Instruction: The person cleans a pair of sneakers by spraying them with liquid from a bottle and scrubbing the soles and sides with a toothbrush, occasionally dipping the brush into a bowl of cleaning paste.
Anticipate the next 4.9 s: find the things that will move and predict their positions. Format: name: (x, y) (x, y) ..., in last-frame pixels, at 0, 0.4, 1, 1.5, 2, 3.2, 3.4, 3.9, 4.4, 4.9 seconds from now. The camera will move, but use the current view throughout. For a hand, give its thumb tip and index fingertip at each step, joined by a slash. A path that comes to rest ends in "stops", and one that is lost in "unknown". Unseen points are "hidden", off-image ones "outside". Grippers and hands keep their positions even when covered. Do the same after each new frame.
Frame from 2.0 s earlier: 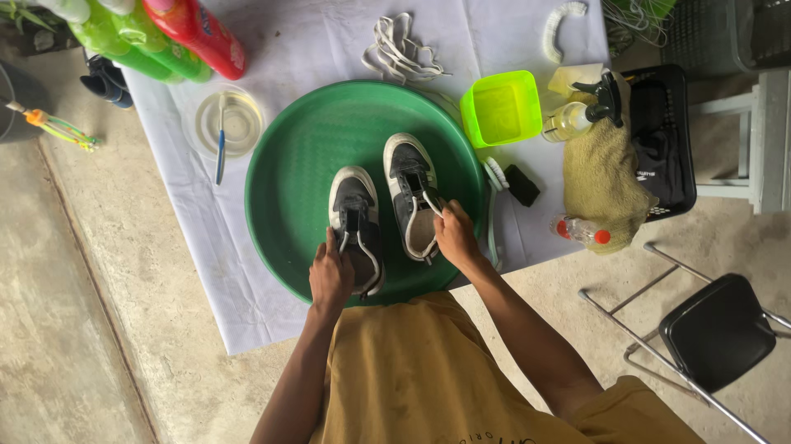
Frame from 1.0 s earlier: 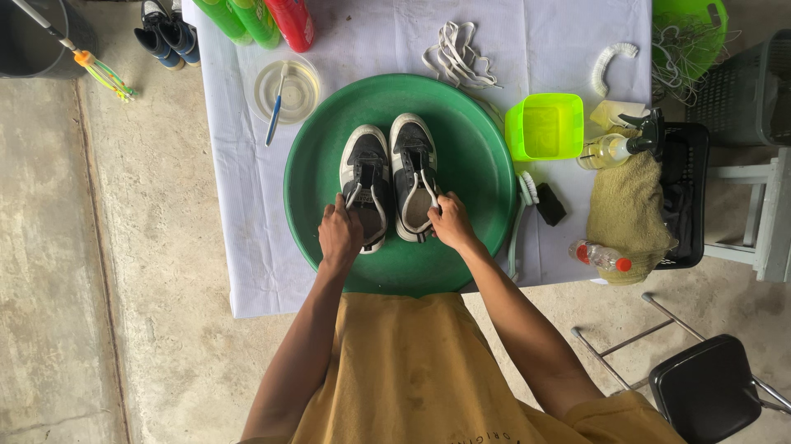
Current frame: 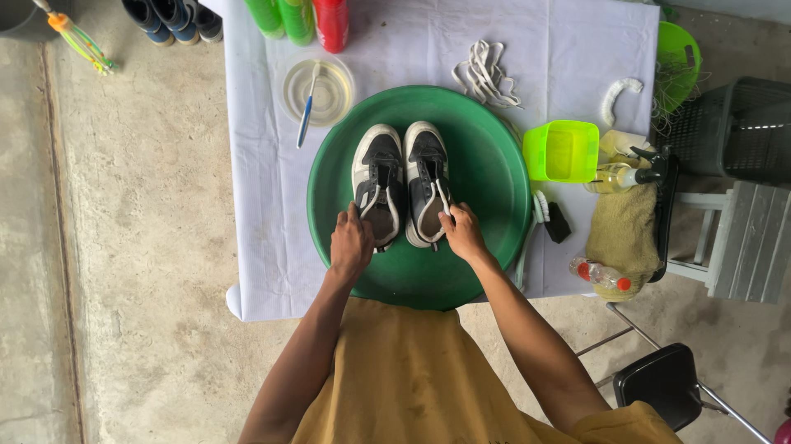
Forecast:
blue and white toothbrush: (308, 106) (308, 106) (308, 106) (308, 106) (331, 111) stops
red bottle with pink cap: (331, 22) (331, 22) (331, 22) (331, 22) (331, 22) (331, 22) outside outside outside (392, 21)
left hand: (365, 226)/(350, 205) (370, 221)/(352, 202) (375, 230)/(354, 214) (383, 237)/(359, 221) (389, 240)/(372, 220) (391, 235)/(367, 219) stops
right hand: (442, 213)/(446, 215) (442, 210)/(447, 212) (447, 206)/(453, 196) (343, 157)/(353, 152) (309, 155)/(310, 140) (359, 56)/outside (339, 40)/outside (345, 27)/(369, 1) (421, 3)/outside (378, 53)/(419, 20)

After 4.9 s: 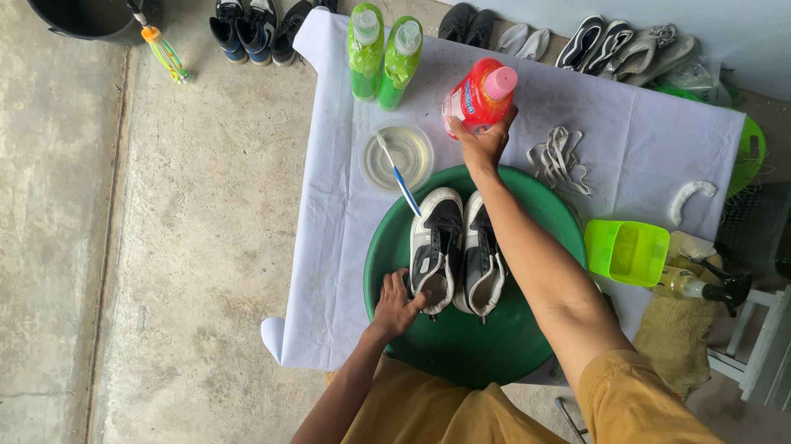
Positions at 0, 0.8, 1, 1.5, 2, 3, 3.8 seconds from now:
green dish soap bottle: (400, 62) (400, 56) (418, 55) (442, 148) (481, 271) (493, 278) (487, 253)
left hand: (428, 294)/(404, 270) (431, 294)/(406, 270) (431, 295)/(406, 270) (427, 298)/(401, 273) (499, 280)/(478, 249) (495, 295)/(476, 247) (478, 224)/(467, 195)
right hand: (452, 119)/(499, 96) (376, 79)/(422, 45) (397, 72)/(424, 59) (430, 172)/(448, 155) (467, 284)/(491, 252) (491, 295)/(503, 261) (470, 251)/(486, 217)

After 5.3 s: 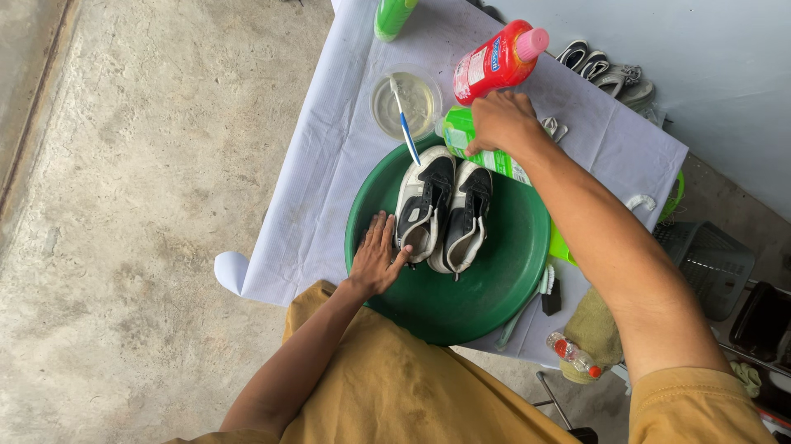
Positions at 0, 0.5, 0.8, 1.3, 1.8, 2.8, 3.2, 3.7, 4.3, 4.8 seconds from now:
green dish soap bottle: (489, 142) (486, 138) (481, 136) (478, 131) (463, 148) (346, 136) (333, 119) (332, 111) (335, 104) (334, 101)
left hand: (408, 248)/(387, 216) (407, 249)/(385, 218) (405, 248)/(384, 219) (403, 250)/(382, 220) (393, 244)/(372, 213) (364, 264)/(365, 233) (354, 223)/(356, 218) (340, 207)/(343, 203) (355, 196)/(358, 195) (358, 194)/(362, 194)
right hand: (468, 159)/(488, 128) (469, 153)/(489, 119) (462, 150)/(482, 114) (461, 147)/(483, 111) (440, 147)/(471, 133) (376, 138)/(346, 127) (366, 121)/(335, 109) (366, 117)/(332, 110) (369, 111)/(341, 101) (369, 109)/(339, 100)

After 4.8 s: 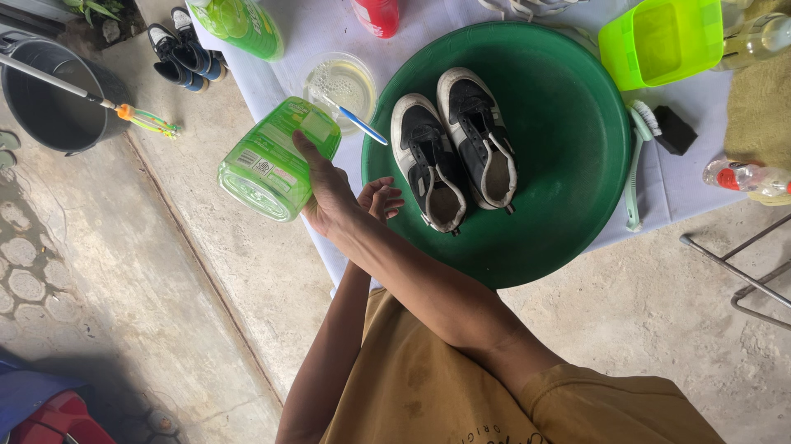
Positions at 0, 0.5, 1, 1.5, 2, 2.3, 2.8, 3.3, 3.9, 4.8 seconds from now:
green dish soap bottle: (281, 158) (279, 162) (279, 154) (278, 151) (286, 158) (314, 164) (408, 159) (488, 206) (663, 169) (678, 166)
left hand: (384, 187)/(391, 181) (394, 190)/(401, 185) (396, 199)/(400, 193) (395, 198)/(399, 193) (398, 199)/(400, 192) (391, 204)/(394, 194) (324, 197)/(334, 163) (500, 237)/(474, 187) (654, 200)/(619, 153) (682, 186)/(638, 146)
right hand: (302, 140)/(290, 148) (297, 144)/(283, 152) (298, 135)/(283, 146) (298, 133)/(285, 141) (304, 140)/(290, 149) (312, 169)/(316, 152) (405, 194)/(407, 155) (483, 237)/(507, 178) (702, 180)/(720, 142) (721, 179)/(744, 127)

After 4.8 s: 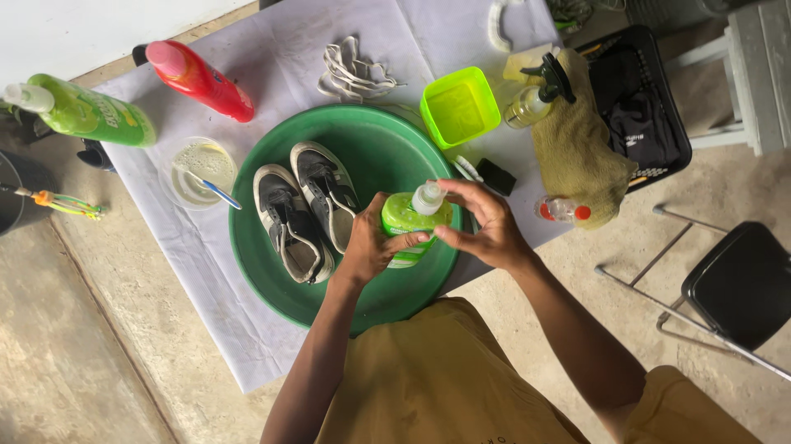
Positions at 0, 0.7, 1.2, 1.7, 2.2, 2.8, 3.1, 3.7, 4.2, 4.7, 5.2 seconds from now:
green dish soap bottle: (413, 222) (148, 196) (104, 101) (127, 102) (116, 92) stops
clear spray bottle with black trigger: (534, 99) (534, 99) (534, 99) (534, 99) (534, 99) (516, 103) (517, 117) (441, 292) (389, 285) (342, 273) (372, 284)
left hand: (428, 236)/(404, 205) (171, 245)/(139, 222) (227, 264)/(223, 253) (242, 268)/(239, 258) (290, 260)/(289, 252) (347, 252)/(344, 245) (350, 262)/(331, 253) (327, 246)/(317, 242) (403, 292)/(387, 244) (342, 289)/(354, 239) (372, 328)/(375, 246)
right hand: (440, 230)/(444, 188) (162, 207)/(155, 154) (102, 122)/(109, 76) (128, 132)/(154, 92) (345, 200)/(350, 188) (509, 100)/(521, 95) (509, 112)/(524, 101) (433, 278)/(472, 245) (375, 280)/(445, 239) (342, 276)/(392, 211) (358, 266)/(393, 206)

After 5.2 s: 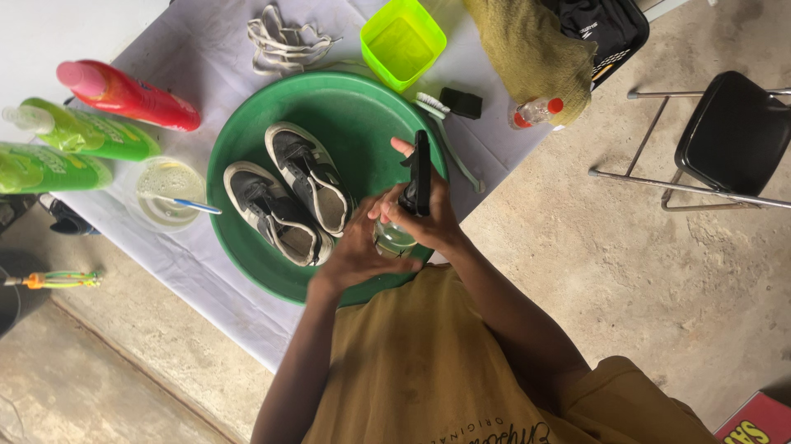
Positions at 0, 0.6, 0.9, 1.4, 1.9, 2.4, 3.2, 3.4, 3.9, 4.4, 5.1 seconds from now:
black and white sneaker: (309, 176) (309, 176) (309, 176) (314, 165) (337, 173) (343, 173) (353, 174) (355, 171) (357, 168) (362, 169) (366, 166)
clear spray bottle with black trigger: (403, 216) (421, 209) (417, 211) (430, 236) (444, 250) (443, 253) (446, 215) (443, 206) (451, 210) (454, 240) (445, 235)
left hand: (415, 261)/(393, 183) (434, 234)/(402, 198) (435, 240)/(400, 196) (353, 202)/(345, 195) (340, 211)/(336, 205) (353, 218)/(350, 208) (355, 228)/(358, 251) (352, 222)/(368, 246) (359, 222)/(367, 228) (354, 222)/(348, 227) (363, 212)/(352, 223)
right hand: (383, 207)/(398, 138) (417, 197)/(404, 201) (416, 197)/(402, 201) (428, 224)/(407, 195) (422, 232)/(410, 220) (417, 234)/(411, 230) (419, 191)/(419, 190) (414, 181)/(413, 179) (423, 184)/(423, 182) (424, 218)/(418, 209) (418, 212)/(418, 206)

